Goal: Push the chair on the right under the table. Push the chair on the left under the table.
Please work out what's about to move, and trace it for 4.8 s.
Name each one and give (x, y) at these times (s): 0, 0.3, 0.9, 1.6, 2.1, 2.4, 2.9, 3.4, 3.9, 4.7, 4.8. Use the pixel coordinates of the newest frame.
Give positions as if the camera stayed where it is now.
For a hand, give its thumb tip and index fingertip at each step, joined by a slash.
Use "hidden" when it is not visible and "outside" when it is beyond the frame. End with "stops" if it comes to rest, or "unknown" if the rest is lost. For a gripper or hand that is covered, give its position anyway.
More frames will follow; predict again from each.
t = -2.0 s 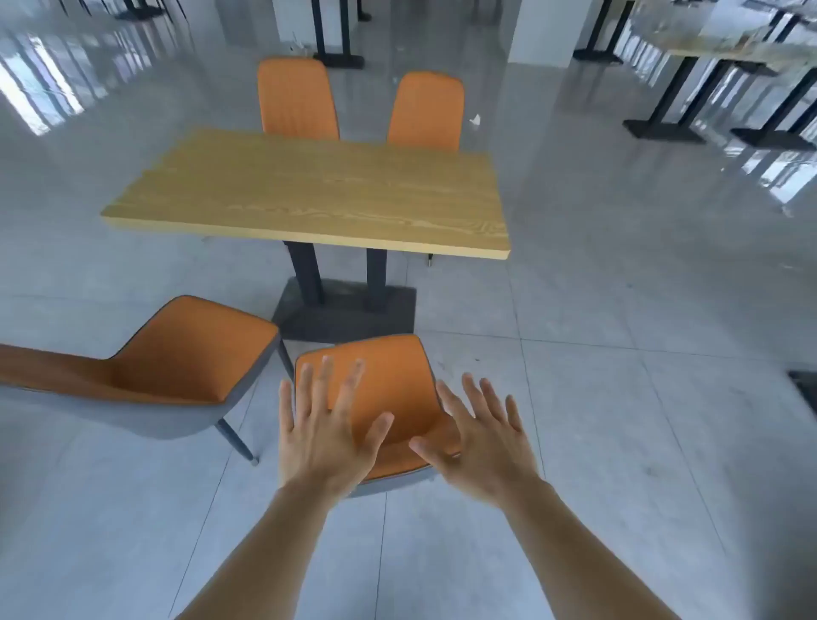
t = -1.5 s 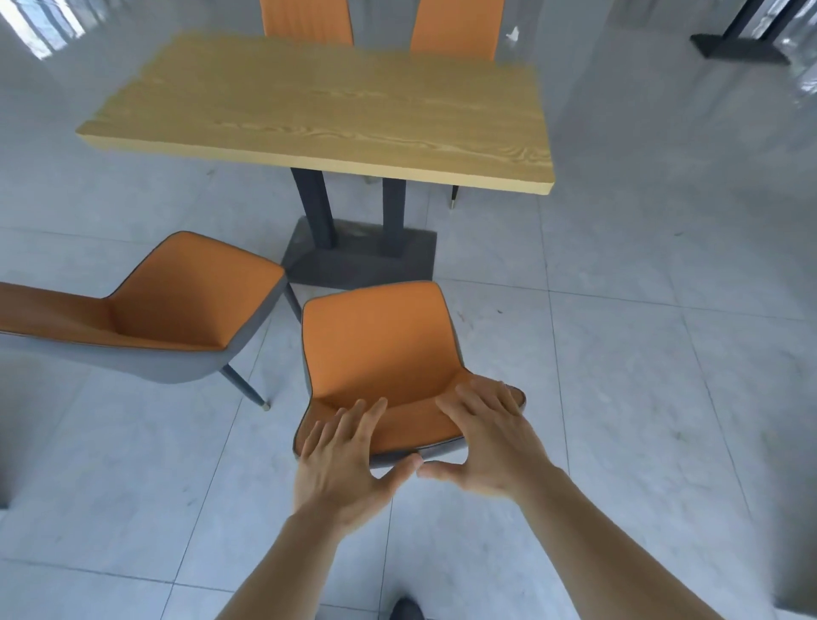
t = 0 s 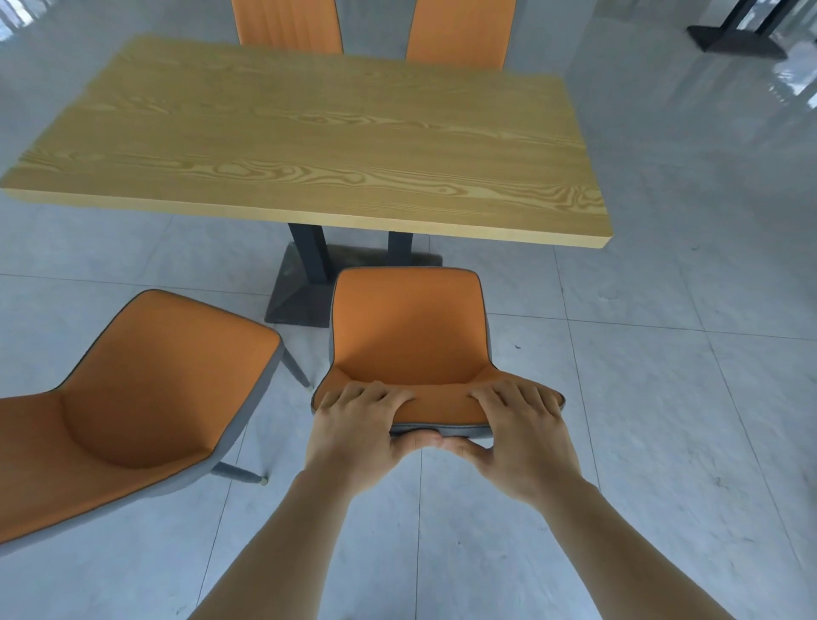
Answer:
orange chair with grey shell: (419, 364) (420, 354) (393, 352) stops
orange chair with grey shell: (128, 415) (128, 415) (128, 415) (128, 415) (128, 415) (125, 411) (142, 390) (186, 331) (200, 313) (322, 348) (322, 348)
left hand: (439, 430)/(411, 394) (448, 416)/(418, 385) (445, 420)/(417, 359) outside outside outside outside outside outside outside outside
right hand: (442, 435)/(472, 400) (453, 420)/(479, 386) (442, 430)/(471, 354) outside/(65, 377) outside outside outside outside/(22, 341) outside/(57, 313) outside outside

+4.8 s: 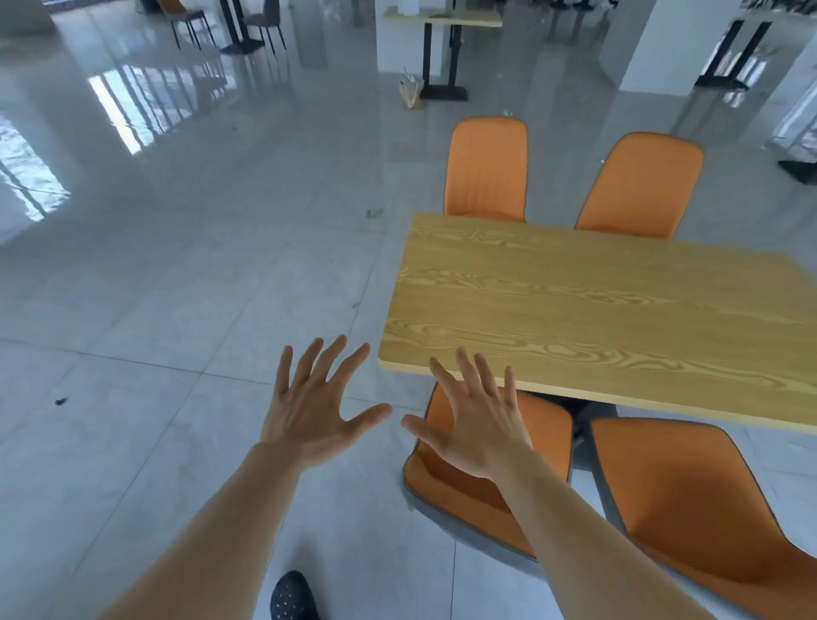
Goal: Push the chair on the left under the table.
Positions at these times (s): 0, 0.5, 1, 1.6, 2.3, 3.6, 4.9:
orange chair with stained seat: (486, 173) (486, 173) (486, 173) (486, 173) (486, 173) (486, 173) (498, 186)
left hand: (386, 405)/(366, 341) (193, 210)/(179, 175) (247, 99)/(234, 78) (320, 41)/(313, 29) (427, 10)/(428, 2) (559, 46)/(583, 48) (507, 116)/(508, 135)
right hand: (406, 416)/(434, 353) (222, 222)/(259, 190) (264, 103)/(287, 89) (332, 48)/(349, 40) (433, 18)/(451, 13) (551, 50)/(558, 56) (501, 117)/(488, 138)

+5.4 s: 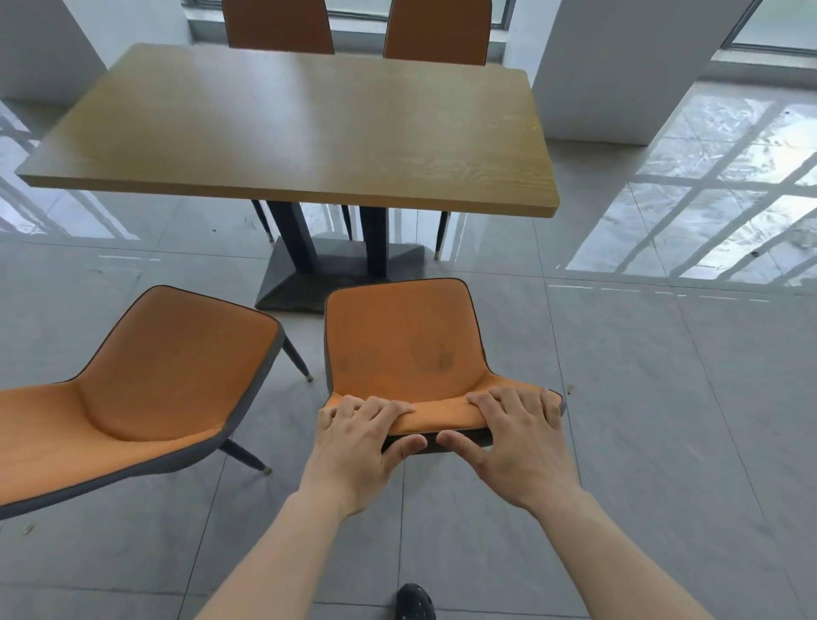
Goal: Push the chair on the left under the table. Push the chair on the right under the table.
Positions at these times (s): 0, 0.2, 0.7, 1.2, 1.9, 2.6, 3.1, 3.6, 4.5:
orange chair with stained seat: (415, 371) (416, 347) (414, 319) (413, 307) stops
orange chair with grey shell: (138, 399) (138, 399) (138, 399) (138, 399) (138, 399) (138, 399) (138, 399) (138, 399) (143, 358)
left hand: (420, 430)/(412, 406) (420, 382)/(413, 364) (412, 329)/(406, 320) (410, 303)/(404, 300) (387, 312)/(368, 258) outside outside outside outside
right hand: (446, 428)/(470, 395) (444, 378)/(468, 357) (433, 326)/(457, 318) (430, 302)/(456, 299) (404, 310)/(441, 262) outside/(69, 314) outside outside outside

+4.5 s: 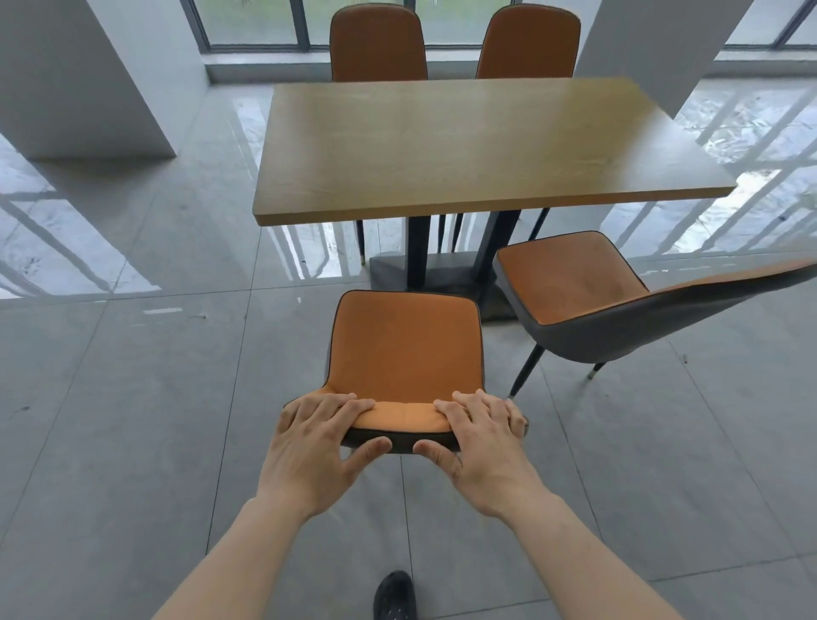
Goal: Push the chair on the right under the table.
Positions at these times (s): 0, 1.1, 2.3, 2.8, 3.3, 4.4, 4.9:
orange chair with grey shell: (405, 377) (408, 316) (421, 323) stops
left hand: (385, 436)/(369, 400) (403, 316)/(384, 307) (445, 327)/(417, 319) (471, 300)/(436, 263) (671, 267)/(613, 232) (788, 277)/(722, 273) (764, 296)/(703, 285)
right hand: (420, 437)/(437, 399) (433, 321)/(442, 306) (473, 327)/(475, 311) (493, 314)/(509, 274) (716, 276)/(701, 234) (801, 272)/(763, 266) (789, 289)/(753, 286)

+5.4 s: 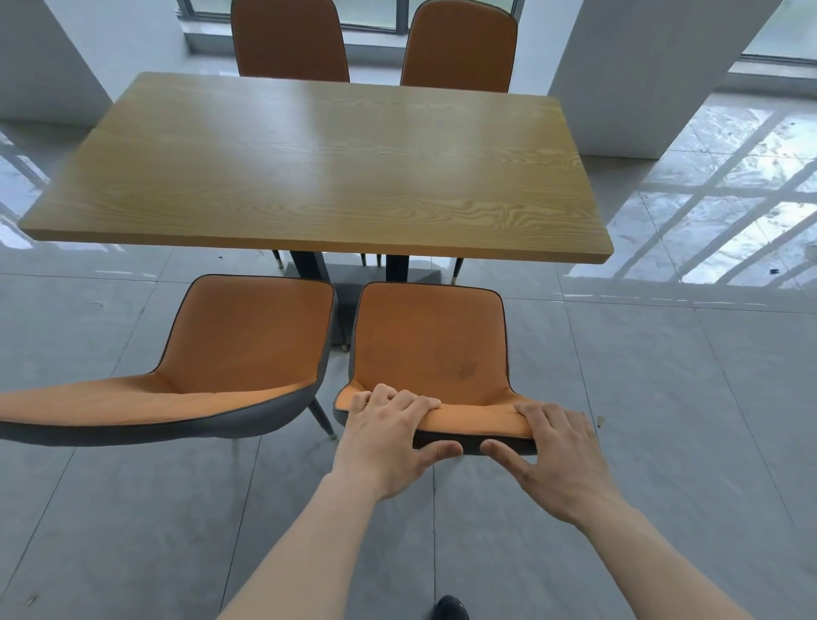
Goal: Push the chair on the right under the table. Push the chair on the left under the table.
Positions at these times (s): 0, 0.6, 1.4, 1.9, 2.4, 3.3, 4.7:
orange chair with stained seat: (434, 373) (462, 311) stops
left hand: (459, 439)/(437, 399) (462, 442)/(435, 388) (458, 501)/(409, 345) (805, 388)/(716, 257) outside outside outside
right hand: (490, 440)/(516, 403) (489, 444)/(522, 387) (515, 511)/(583, 367) outside outside outside outside

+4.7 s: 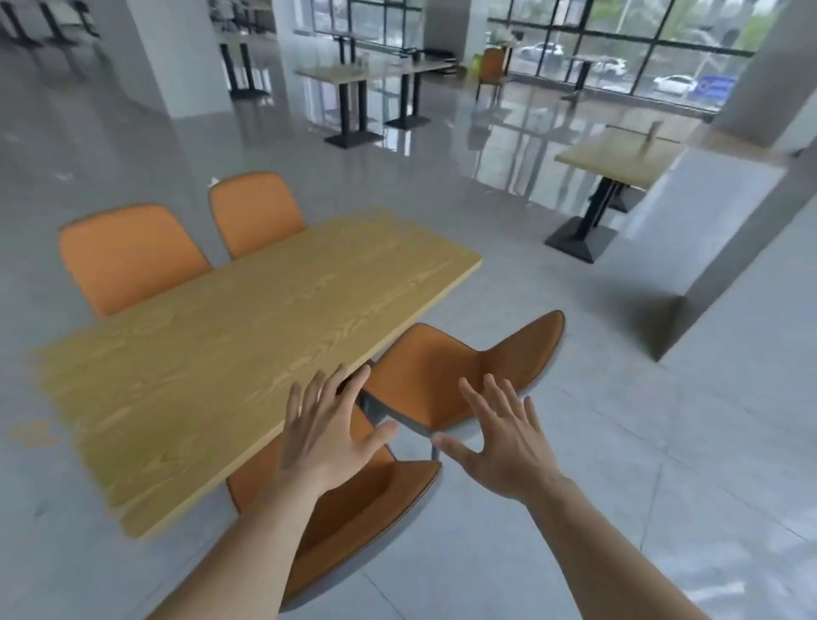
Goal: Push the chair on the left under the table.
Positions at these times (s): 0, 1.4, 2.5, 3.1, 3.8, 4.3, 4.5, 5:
orange chair with grey shell: (462, 373) (462, 373) (462, 373) (462, 373) (481, 364) (482, 367) (485, 371) (487, 377)
orange chair with grey shell: (338, 505) (366, 485) (364, 490) (355, 496) stops
left hand: (392, 418)/(365, 361) (416, 524)/(378, 514) (431, 516)/(390, 516) (466, 419)/(414, 400) (566, 337)/(528, 336) (566, 337)/(534, 348) (567, 345)/(535, 354) (572, 356)/(546, 361)
right hand: (437, 432)/(463, 374) (429, 511)/(416, 482) (440, 507)/(428, 478) (477, 423)/(450, 378) (571, 334)/(539, 325) (570, 330)/(547, 331) (574, 336)/(551, 337) (570, 353)/(565, 347)

